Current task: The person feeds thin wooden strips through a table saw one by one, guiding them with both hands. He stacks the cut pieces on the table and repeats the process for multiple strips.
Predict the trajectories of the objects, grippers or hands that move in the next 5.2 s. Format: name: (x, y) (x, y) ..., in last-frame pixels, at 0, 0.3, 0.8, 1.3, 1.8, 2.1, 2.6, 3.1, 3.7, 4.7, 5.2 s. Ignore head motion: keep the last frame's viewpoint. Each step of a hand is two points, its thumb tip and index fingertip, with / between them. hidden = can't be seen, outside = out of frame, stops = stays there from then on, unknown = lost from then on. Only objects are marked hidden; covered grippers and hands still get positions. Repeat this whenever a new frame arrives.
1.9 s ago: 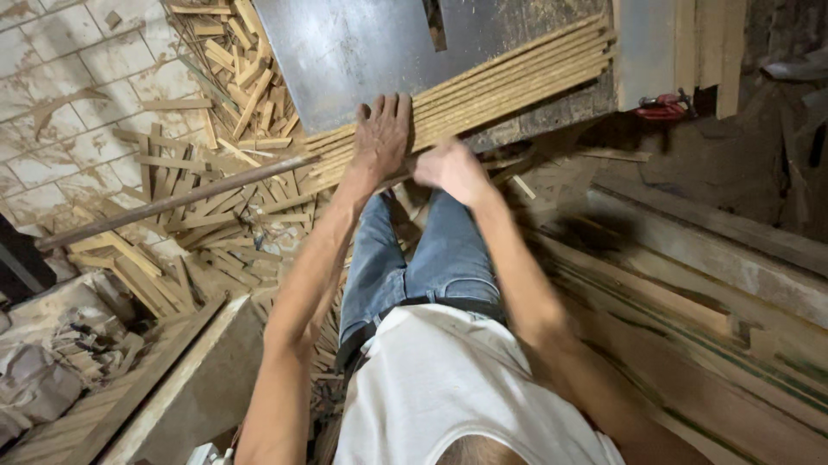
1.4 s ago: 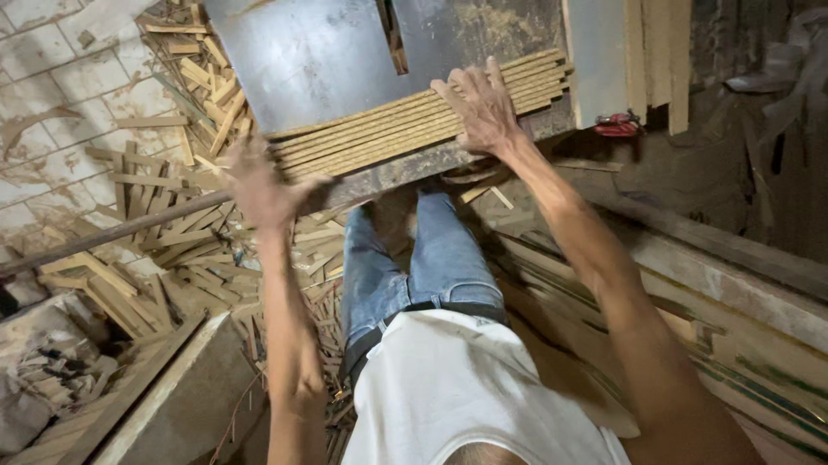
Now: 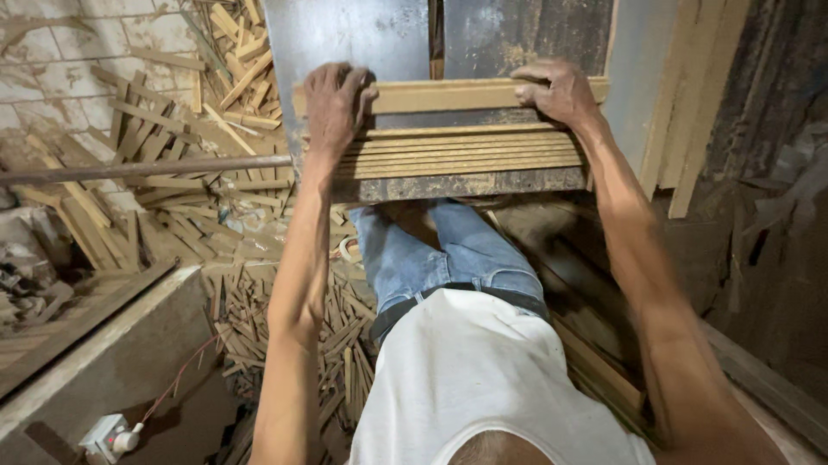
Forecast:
thin wooden strip: (450, 94) (448, 86) (448, 86) (446, 87) (448, 87) (449, 91) (453, 87) (452, 90) (450, 68) (448, 61) (453, 57)
left hand: (380, 87)/(372, 68) (391, 91)/(404, 66) (396, 97)/(402, 73) (393, 99)/(400, 77) (398, 98)/(403, 79) (401, 97)/(406, 84) (398, 95)/(408, 73) (392, 110)/(395, 75) (396, 86)/(397, 53) (391, 70)/(396, 48) (387, 61)/(396, 37)
right hand: (516, 91)/(513, 80) (511, 100)/(507, 74) (520, 91)/(508, 59) (530, 95)/(545, 69) (513, 103)/(518, 75) (522, 99)/(517, 68) (496, 107)/(502, 75) (491, 100)/(502, 72) (496, 83)/(504, 55) (523, 82)/(572, 40) (503, 72)/(512, 42)

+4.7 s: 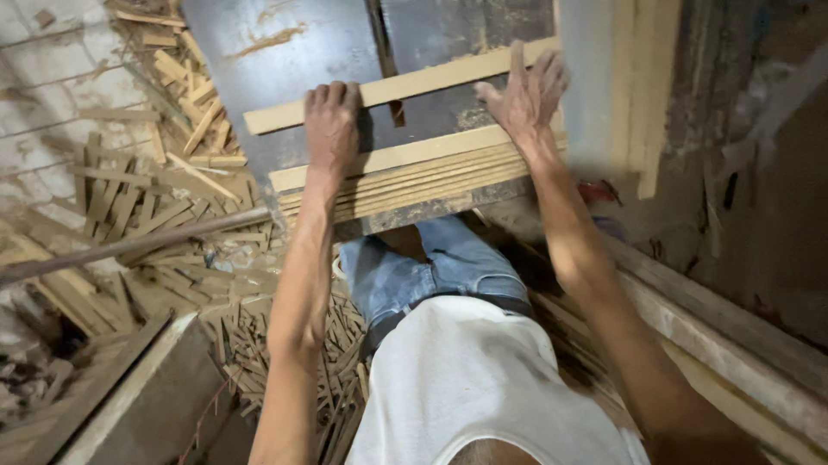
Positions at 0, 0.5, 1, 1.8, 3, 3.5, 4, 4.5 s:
thin wooden strip: (405, 85) (409, 81) (408, 24) (601, 34) hidden hidden hidden hidden
thin wooden strip: hidden hidden hidden hidden (418, 147) (414, 122) stops
short cut wooden piece: hidden hidden (301, 49) (159, 273) hidden hidden hidden hidden
left hand: (352, 106)/(353, 85) (346, 98)/(350, 74) (331, 43)/(334, 23) (170, 275)/(139, 277) (375, 162)/(364, 149) (374, 129)/(360, 111) (359, 145)/(361, 126) (379, 147)/(376, 121)
right hand: (481, 90)/(521, 44) (460, 85)/(464, 55) (453, 34)/outside (595, 51)/(627, 35) (492, 138)/(493, 122) (470, 134)/(465, 98) (473, 123)/(464, 101) (467, 123)/(464, 101)

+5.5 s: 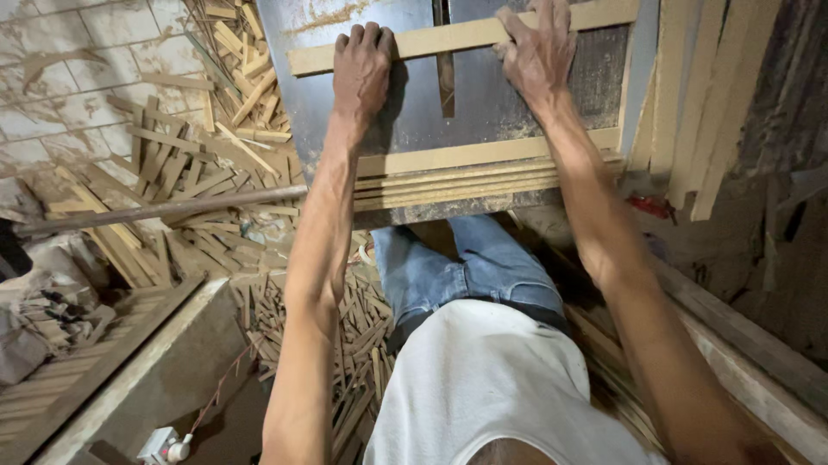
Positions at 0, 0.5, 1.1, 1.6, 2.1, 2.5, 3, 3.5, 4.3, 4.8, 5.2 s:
thin wooden strip: (461, 36) (534, 63) (686, 65) hidden hidden hidden hidden hidden hidden hidden hidden
thin wooden strip: hidden hidden hidden hidden (466, 151) (465, 156) (464, 132) (464, 132) (461, 64) (468, 11) (536, 57)
short cut wooden piece: hidden (343, 68) (262, 282) hidden hidden hidden hidden hidden hidden hidden hidden
short cut wooden piece: hidden hidden hidden hidden hidden hidden hidden hidden hidden (363, 32) (337, 95)
left hand: (381, 53)/(385, 24) (350, 59)/(351, 39) (267, 280)/(263, 276) (337, 211)/(321, 196) (426, 194)/(415, 148) (426, 178)/(415, 149) (422, 141)/(412, 119) (413, 149)/(414, 134) (383, 85)/(389, 55) (386, 29)/(389, 1) (349, 91)/(349, 72)
right hand: (497, 37)/(501, 12) (518, 57)/(500, 39) (659, 77)/(697, 59) (536, 160)/(532, 118) (523, 175)/(521, 125) (530, 160)/(532, 140) (507, 139)/(511, 111) (526, 134)/(518, 112) (504, 74)/(505, 50) (493, 20)/outside (510, 42)/(516, 11)

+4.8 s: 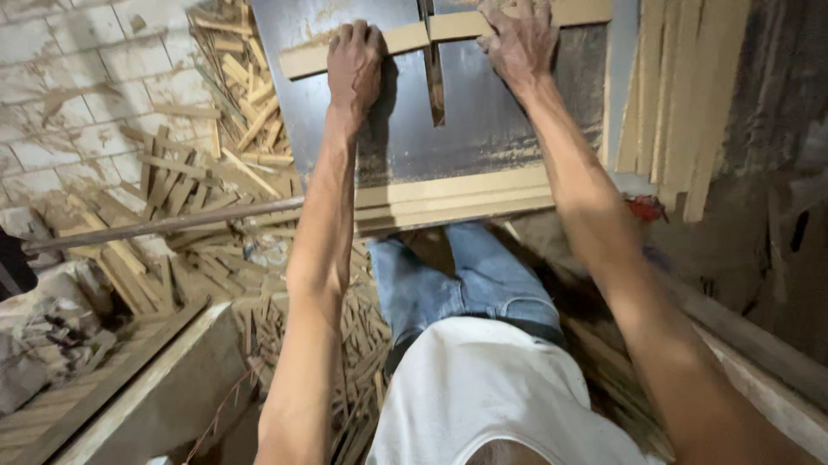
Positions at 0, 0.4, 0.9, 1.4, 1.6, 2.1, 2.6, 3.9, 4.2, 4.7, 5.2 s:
thin wooden strip: (453, 27) (521, 68) (682, 72) hidden hidden hidden hidden hidden hidden hidden hidden
thin wooden strip: hidden hidden hidden hidden (448, 187) (456, 163) (456, 165) (447, 38) (520, 53) (669, 100) hidden
short cut wooden piece: (354, 49) (331, 110) (270, 282) hidden hidden hidden hidden hidden hidden hidden hidden
short cut wooden piece: hidden hidden hidden hidden hidden hidden hidden (350, 57) (316, 106) (295, 317) hidden
left hand: (376, 46)/(377, 20) (342, 106)/(342, 88) (270, 277)/(268, 272) (327, 273)/(303, 269) (376, 222)/(361, 206) (402, 190)/(409, 155) (403, 192)/(400, 157) (366, 58)/(367, 37) (317, 107)/(312, 107) (297, 302)/(280, 305) (334, 261)/(322, 253)
right hand: (478, 36)/(480, 1) (495, 55)/(499, 26) (670, 51)/(717, 20) (534, 202)/(518, 162) (537, 184)/(525, 164) (513, 169)/(504, 148) (510, 172)/(505, 146) unknown

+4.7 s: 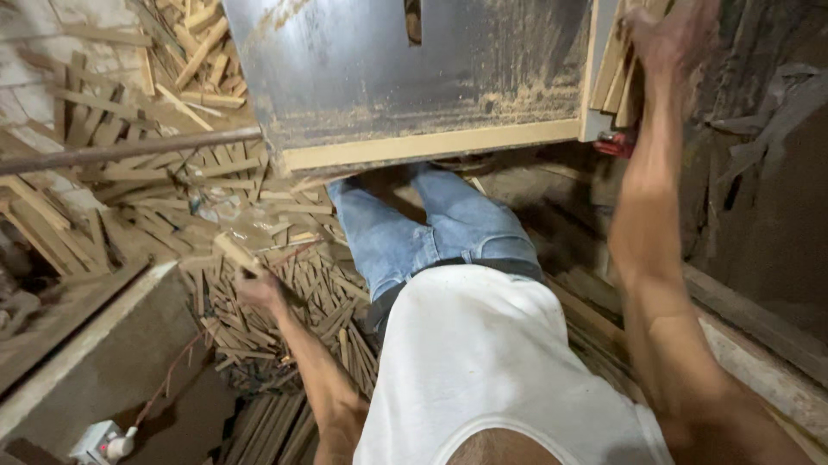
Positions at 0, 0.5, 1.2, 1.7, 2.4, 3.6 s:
thin wooden strip: (432, 143) (432, 143) (432, 143) (434, 147) (421, 139) (425, 74)
thin wooden strip: hidden hidden (713, 80) (591, 80) (422, 140) (426, 73)
left hand: (252, 248)/(232, 252) (293, 199)/(279, 189) (356, 167)/(348, 145) (360, 159)/(347, 130) (371, 158)/(370, 128) (360, 93)/(361, 62)
right hand: (646, 14)/outside (656, 116)/(691, 75) (698, 119)/(704, 99) (596, 147)/(584, 135) (502, 138)/(491, 123) (468, 76)/(471, 54)

